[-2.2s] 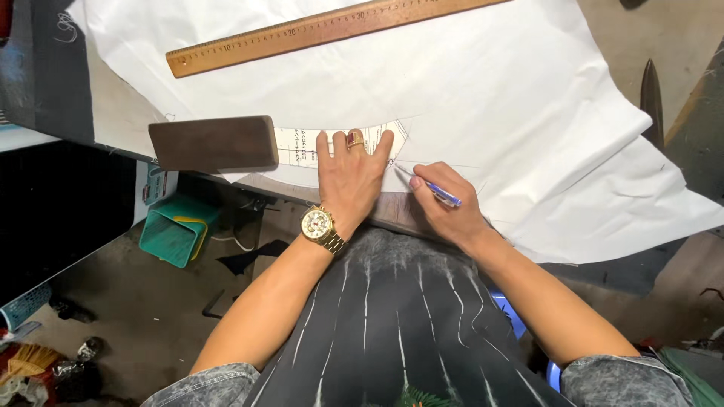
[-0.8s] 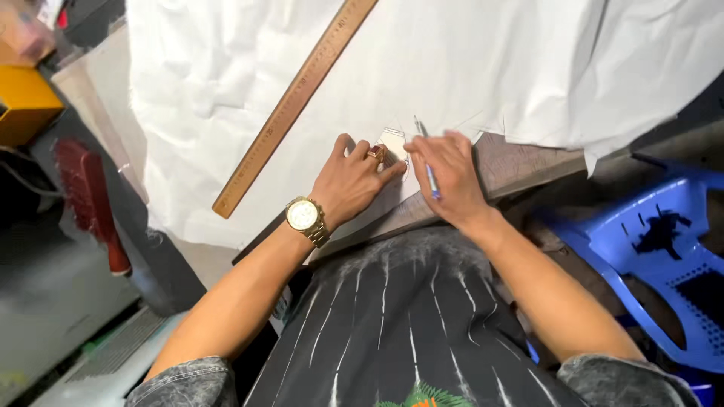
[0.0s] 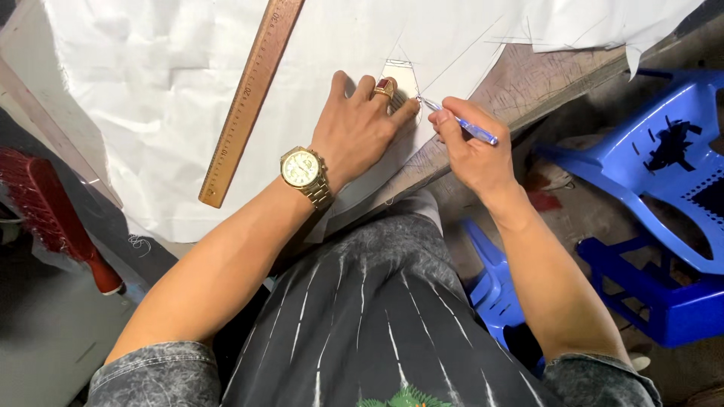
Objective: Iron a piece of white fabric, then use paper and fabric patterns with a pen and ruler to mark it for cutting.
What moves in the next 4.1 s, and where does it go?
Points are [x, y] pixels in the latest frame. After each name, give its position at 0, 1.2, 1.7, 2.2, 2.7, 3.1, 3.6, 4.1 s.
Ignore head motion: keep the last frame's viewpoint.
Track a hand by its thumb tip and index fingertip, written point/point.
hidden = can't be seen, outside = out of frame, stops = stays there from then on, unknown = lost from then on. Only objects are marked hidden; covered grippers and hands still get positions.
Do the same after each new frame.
blue ballpoint pen: [459, 121] [461, 108] [433, 174] [431, 169] [378, 206] [401, 201] [377, 211] [453, 203]
collar pattern card, white on one side and orange-black on the other: [398, 86] [399, 84] [395, 84] [394, 86] [392, 85] [388, 83] [390, 86] [371, 122]
left hand: [393, 113]/[411, 100] [393, 112]/[409, 102] [392, 112]/[412, 99] [390, 111]/[403, 106] [395, 112]/[404, 105] [392, 110]/[401, 104] [392, 111]/[404, 102] [364, 134]/[376, 116]
right hand: [442, 113]/[437, 110] [440, 109]/[435, 115] [417, 162]/[419, 159] [421, 155]/[424, 155] [362, 200]/[361, 204] [381, 193]/[380, 191] [361, 201]/[363, 205] [431, 186]/[420, 185]

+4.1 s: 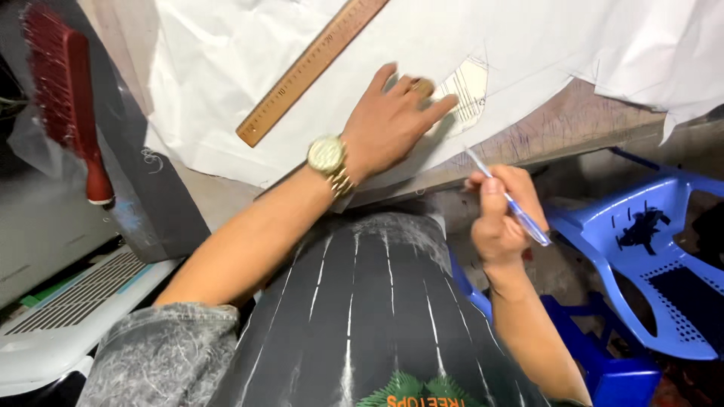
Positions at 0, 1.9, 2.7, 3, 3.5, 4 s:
blue ballpoint pen: [508, 198] hidden [488, 155] [474, 184] [521, 178] [445, 143]
collar pattern card, white on one side and orange-black on the other: [452, 102] [423, 120] [426, 133] [426, 143] [427, 192] [357, 150]
dark brown rectangular weight block: [278, 184] [264, 108] [250, 85] stops
left hand: [426, 117]/[446, 103] [289, 107]/[247, 84] [441, 169]/[409, 152] [447, 199]/[424, 180] [424, 188]/[401, 160] [370, 164]/[372, 142]

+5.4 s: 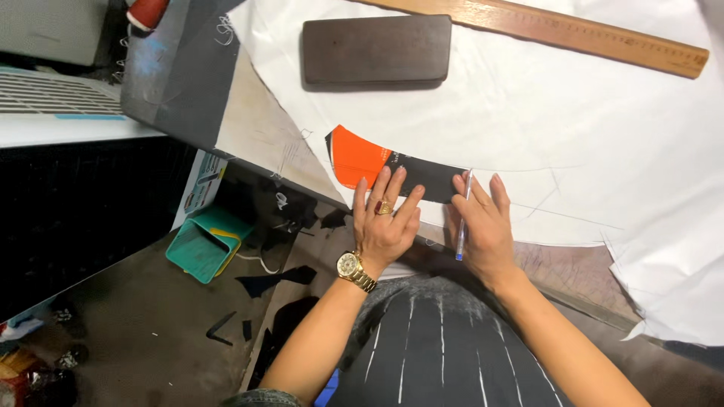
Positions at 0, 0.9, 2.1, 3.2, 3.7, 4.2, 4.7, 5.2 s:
left hand: [417, 208]/[424, 186] [415, 208]/[421, 189] [411, 208]/[416, 186] [407, 197]/[409, 184] stops

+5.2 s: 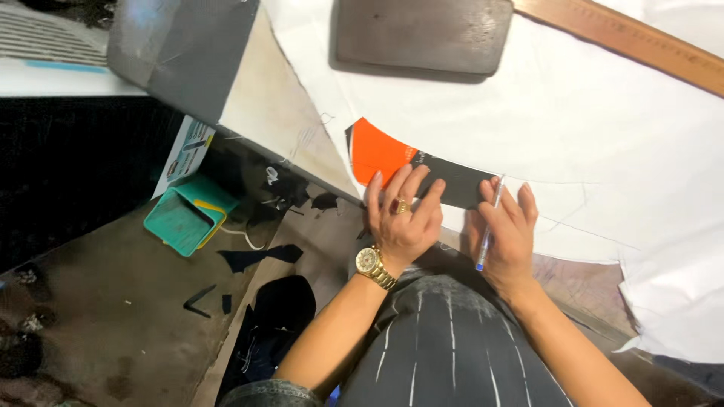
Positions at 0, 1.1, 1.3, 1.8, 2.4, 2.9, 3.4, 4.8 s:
blue ballpoint pen: [490, 223] [487, 222] [487, 222] [487, 222] [520, 174] [441, 54] [546, 231] [543, 231]
dark brown rectangular weight block: [422, 35] [422, 35] [422, 35] [422, 35] [422, 35] [414, 52] [518, 221] [514, 223]
right hand: [469, 212]/[476, 208] [472, 208]/[471, 204] [473, 208]/[473, 204] [475, 209]/[473, 203] [488, 165]/[496, 154] [421, 94]/[432, 46] [515, 248]/[530, 221] [503, 244]/[529, 223]

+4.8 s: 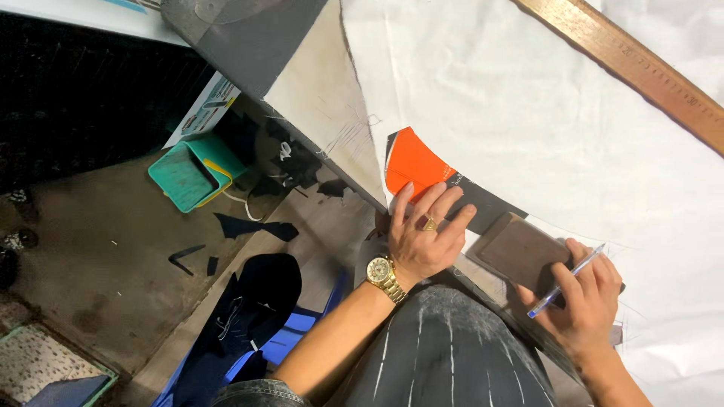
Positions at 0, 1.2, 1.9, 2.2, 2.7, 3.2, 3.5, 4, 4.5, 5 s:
blue ballpoint pen: [566, 280] [570, 291] [566, 284] [564, 283] [598, 283] [507, 179] [520, 196] [482, 175] [490, 159] [513, 193]
collar pattern card, white on one side and orange-black on the other: [455, 189] [453, 188] [451, 187] [451, 186] [453, 187] [445, 182] [443, 183] [428, 172] [438, 175] [443, 185]
left hand: [456, 217]/[471, 208] [461, 220]/[477, 208] [462, 220]/[476, 208] [462, 219]/[477, 207] [463, 222]/[479, 206] [463, 234]/[480, 207] [464, 233]/[480, 206] [464, 226]/[478, 205] [433, 208]/[446, 185] [431, 205]/[445, 181]
right hand: [522, 283]/[553, 269] [520, 290]/[552, 275] [522, 285]/[551, 268] [520, 286]/[548, 266] [548, 278]/[577, 252] [490, 175]/[479, 167] [491, 187]/[488, 191] [455, 175]/[460, 174] [466, 157]/[457, 156] [490, 191]/[488, 190]

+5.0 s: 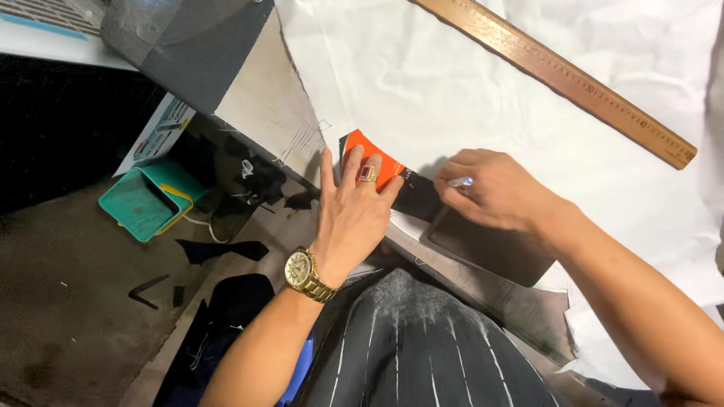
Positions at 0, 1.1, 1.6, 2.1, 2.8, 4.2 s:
blue ballpoint pen: [456, 183] [382, 112] [391, 113] [348, 125] [483, 268] [320, 184]
collar pattern card, white on one side and orange-black on the other: [396, 183] [391, 174] [392, 176] [407, 193] [398, 186] [417, 194]
left hand: [387, 202]/[397, 180] [390, 191]/[392, 179] [389, 190]/[391, 179] [384, 199]/[387, 200] [365, 166]/[361, 175] [382, 168]/[396, 194]
right hand: [435, 184]/[435, 183] [359, 112]/[358, 117] [366, 118]/[370, 120] [320, 140]/[325, 143] [467, 251]/[451, 255] [333, 164]/[335, 158]

